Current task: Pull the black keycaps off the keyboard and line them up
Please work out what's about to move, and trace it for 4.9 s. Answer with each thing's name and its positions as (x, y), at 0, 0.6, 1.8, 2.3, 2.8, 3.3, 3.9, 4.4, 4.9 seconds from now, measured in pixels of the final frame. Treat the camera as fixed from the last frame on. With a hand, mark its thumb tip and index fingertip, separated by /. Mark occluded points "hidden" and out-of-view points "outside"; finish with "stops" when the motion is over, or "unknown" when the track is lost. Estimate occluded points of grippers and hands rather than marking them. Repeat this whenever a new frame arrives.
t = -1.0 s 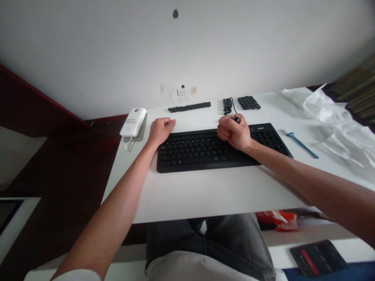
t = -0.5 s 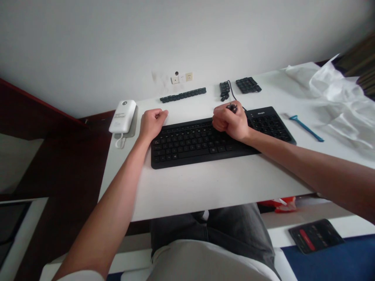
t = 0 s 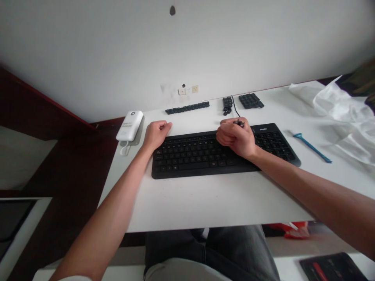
small black and metal keycap puller: (239, 123) (241, 111) (234, 118) (234, 118) (236, 128) (234, 136) stops
left hand: (172, 124)/(162, 134) (201, 146)/(199, 143) (220, 178)/(232, 147) (220, 178)/(236, 147) (176, 125)/(177, 124) (173, 124)/(174, 127) (173, 127)/(175, 130) stops
right hand: (219, 124)/(236, 136) (231, 111)/(227, 111) (226, 122)/(222, 121) (227, 121)/(222, 119) (229, 135)/(221, 134) (230, 143)/(223, 141) (233, 141)/(229, 142) stops

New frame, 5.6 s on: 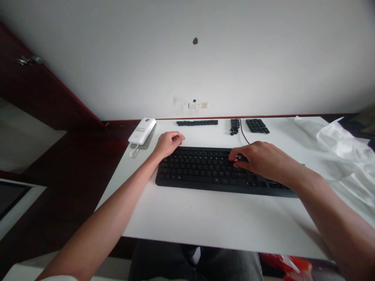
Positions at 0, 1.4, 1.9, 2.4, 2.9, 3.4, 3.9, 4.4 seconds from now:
small black and metal keycap puller: (240, 158) (262, 139) (252, 143) (248, 145) (248, 146) (245, 147) (246, 146) (259, 139)
right hand: (236, 161)/(231, 160) (240, 132)/(254, 148) (232, 138)/(246, 155) (229, 142)/(242, 158) (230, 143)/(243, 159) (228, 144)/(241, 159) (228, 143)/(243, 159) (237, 136)/(252, 151)

